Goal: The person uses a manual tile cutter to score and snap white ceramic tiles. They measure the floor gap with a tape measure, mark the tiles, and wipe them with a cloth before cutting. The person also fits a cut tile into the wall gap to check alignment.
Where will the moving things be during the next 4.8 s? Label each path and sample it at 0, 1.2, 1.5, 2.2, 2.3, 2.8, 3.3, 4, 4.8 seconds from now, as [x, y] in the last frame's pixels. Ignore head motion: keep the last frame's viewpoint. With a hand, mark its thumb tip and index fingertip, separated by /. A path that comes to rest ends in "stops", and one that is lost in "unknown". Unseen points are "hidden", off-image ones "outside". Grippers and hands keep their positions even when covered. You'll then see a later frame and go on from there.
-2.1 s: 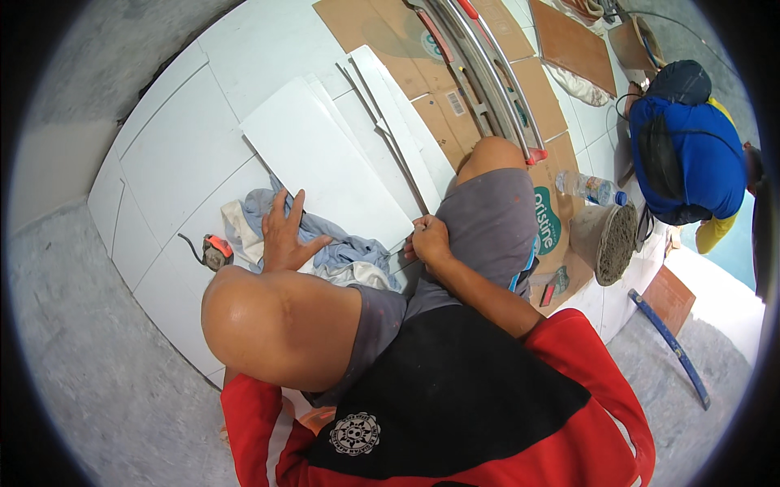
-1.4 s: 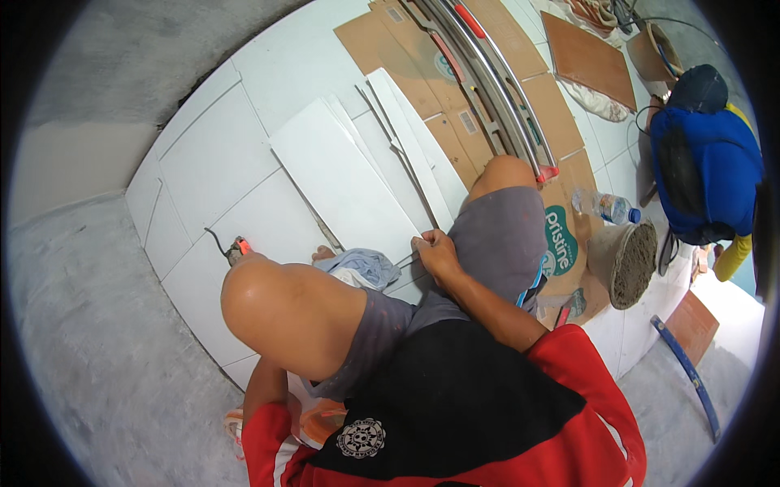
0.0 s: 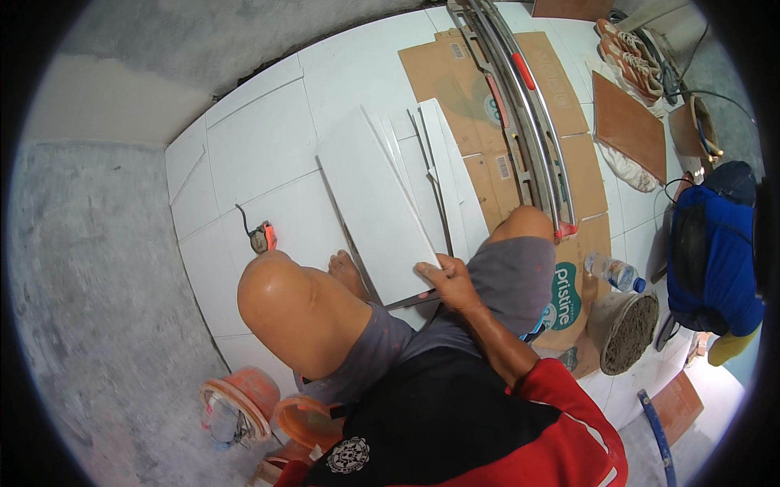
wide white ceramic tile: [378, 207] [437, 145] [438, 145] [437, 146] [438, 146] [440, 145] [434, 146] [408, 175] [372, 201]
wide white ceramic tile: hidden [381, 201] [381, 201] [381, 201] [381, 201] [381, 201] [381, 201] [361, 200] hidden
left hand: [331, 371]/[313, 355] [339, 293]/[334, 285] [341, 291]/[337, 284] [349, 287]/[344, 280] [349, 287]/[344, 280] [349, 282]/[344, 275] [332, 240]/[329, 234] [345, 190]/[354, 194] [348, 182]/[352, 182]
right hand: [419, 263]/[416, 265] [477, 197]/[486, 198] [477, 194]/[486, 195] [486, 184]/[482, 192] [493, 178]/[484, 187] [491, 177]/[482, 187] [470, 179]/[475, 191] [458, 223]/[458, 230] [415, 251]/[438, 263]

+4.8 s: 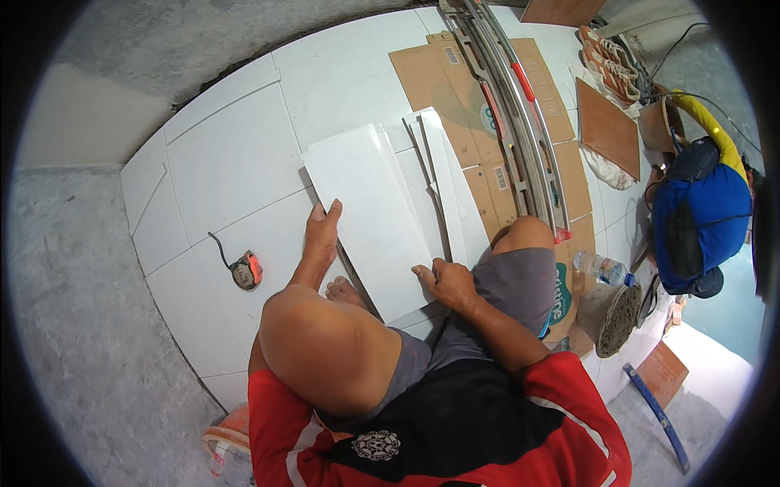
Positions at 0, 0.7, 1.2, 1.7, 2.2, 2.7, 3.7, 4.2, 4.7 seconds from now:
wide white ceramic tile: [369, 222] [222, 223] [241, 244] [268, 234] [258, 257] [234, 237] [284, 252] [285, 249] [279, 239]
narrow white tile strip: hidden [390, 219] [388, 215] [415, 195] [282, 231] [244, 262] [284, 263] [277, 276] [282, 271]
narrow white tile strip: hidden hidden hidden [377, 224] [377, 224] [377, 224] [377, 224] [380, 212] [346, 238]
left hand: [337, 201]/[340, 200] [169, 231]/[175, 223] [195, 257]/[203, 250] [215, 240]/[224, 234] [222, 252]/[234, 246] [198, 282]/[216, 269] [233, 256]/[245, 238] [225, 265]/[245, 246] [236, 264]/[255, 248]
right hand: [417, 270]/[439, 278] [434, 237]/[440, 239] [396, 277]/[422, 229] [432, 274]/[443, 212] [318, 286]/[302, 240] [279, 305]/[260, 259] [385, 214]/[410, 186] [382, 249]/[405, 203] [374, 283]/[377, 220]

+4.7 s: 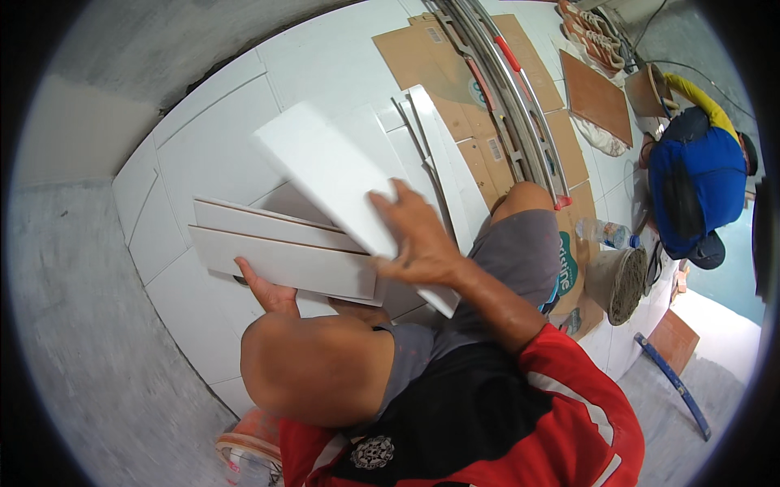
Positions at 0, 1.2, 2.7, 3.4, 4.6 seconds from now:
wide white ceramic tile: [278, 229] hidden [292, 234] [297, 231] [390, 181]
narrow white tile strip: [347, 195] [286, 259] [279, 264] [282, 263] [365, 192]
white ceramic tile piece: hidden [387, 199] [379, 184] [380, 192] hidden
right hand: [378, 260]/[376, 194] [281, 285]/[267, 259] [386, 235]/[389, 195] [434, 184]/[457, 158] [422, 218]/[425, 224]

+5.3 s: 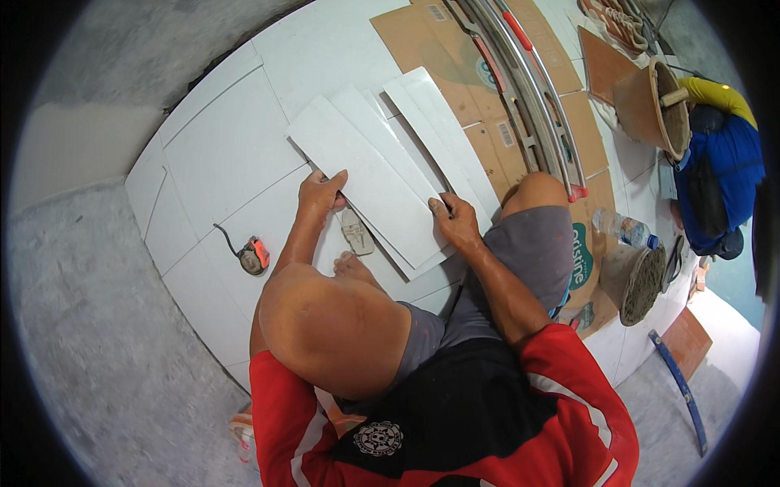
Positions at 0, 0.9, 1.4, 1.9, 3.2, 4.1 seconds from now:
narrow white tile strip: [363, 183] [356, 191] [346, 191] [338, 218] [277, 235] [223, 300]
grey rubbing stone: [356, 233] [367, 239] [332, 233] hidden hidden [299, 226]
left hand: [346, 173]/[341, 179] [380, 254]/[355, 204] [337, 252]/[325, 201] [331, 229]/[297, 197] [275, 234]/[273, 219] [247, 307]/[246, 304]
right hand: [432, 202]/[437, 200] [402, 229]/[422, 187] [404, 239]/[410, 188] [369, 257]/[382, 206] [448, 211]/[449, 209] [442, 214]/[449, 211]

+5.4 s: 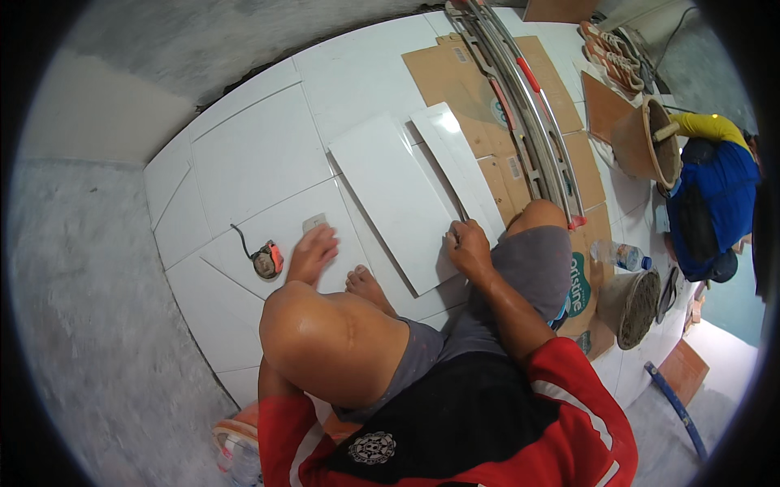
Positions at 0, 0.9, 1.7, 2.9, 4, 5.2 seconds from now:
orange and black tape measure: [267, 261] [267, 261] [267, 261] [267, 261] [267, 261] [347, 221]
wide white ceramic tile: [394, 202] [357, 196] [286, 67] [226, 309] [216, 305] [216, 305]
grey rubbing stone: [316, 226] [511, 200] [318, 237] stops
left hand: [324, 233]/[325, 227] [332, 216]/[334, 202] [191, 43]/[194, 48] [225, 321]/[233, 323] [237, 300]/[221, 304] [354, 238]/[347, 207]
right hand: [450, 235]/[455, 235] [507, 189]/[501, 184] [504, 191]/[495, 189] [463, 222]/[459, 219] [449, 230]/[449, 226] [362, 227]/[358, 209]

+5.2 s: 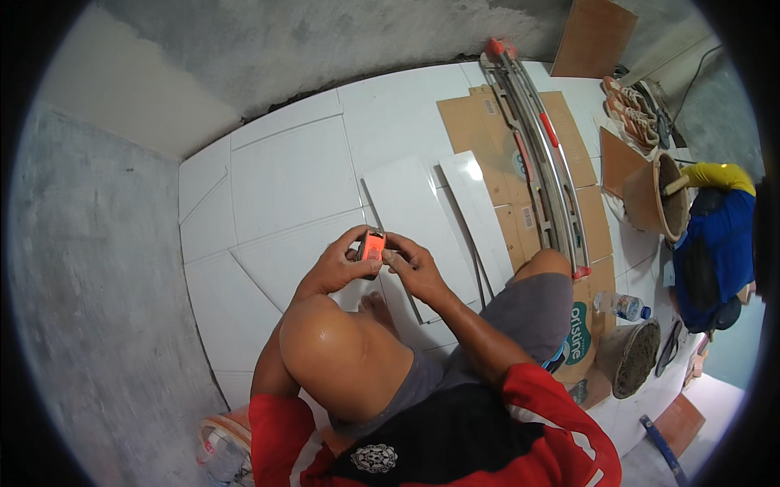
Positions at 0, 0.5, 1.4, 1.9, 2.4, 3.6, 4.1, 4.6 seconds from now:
orange and black tape measure: [372, 247] [356, 306] [348, 321] [290, 282] [235, 239] [344, 158] [342, 160] [337, 157]
left hand: [376, 264]/[373, 236] [367, 315]/[365, 305] [353, 310]/[360, 317] [326, 303]/[334, 310] [259, 208]/[269, 217] [388, 125]/[383, 143] [371, 132]/[365, 146] [358, 131]/[353, 146]
right hand: [384, 255]/[382, 239] [362, 297]/[365, 298] [362, 255]/[363, 261] [312, 291]/[314, 274] [592, 336]/[587, 332] [541, 330]/[530, 334] [594, 310]/[594, 304] [463, 343]/[464, 339]

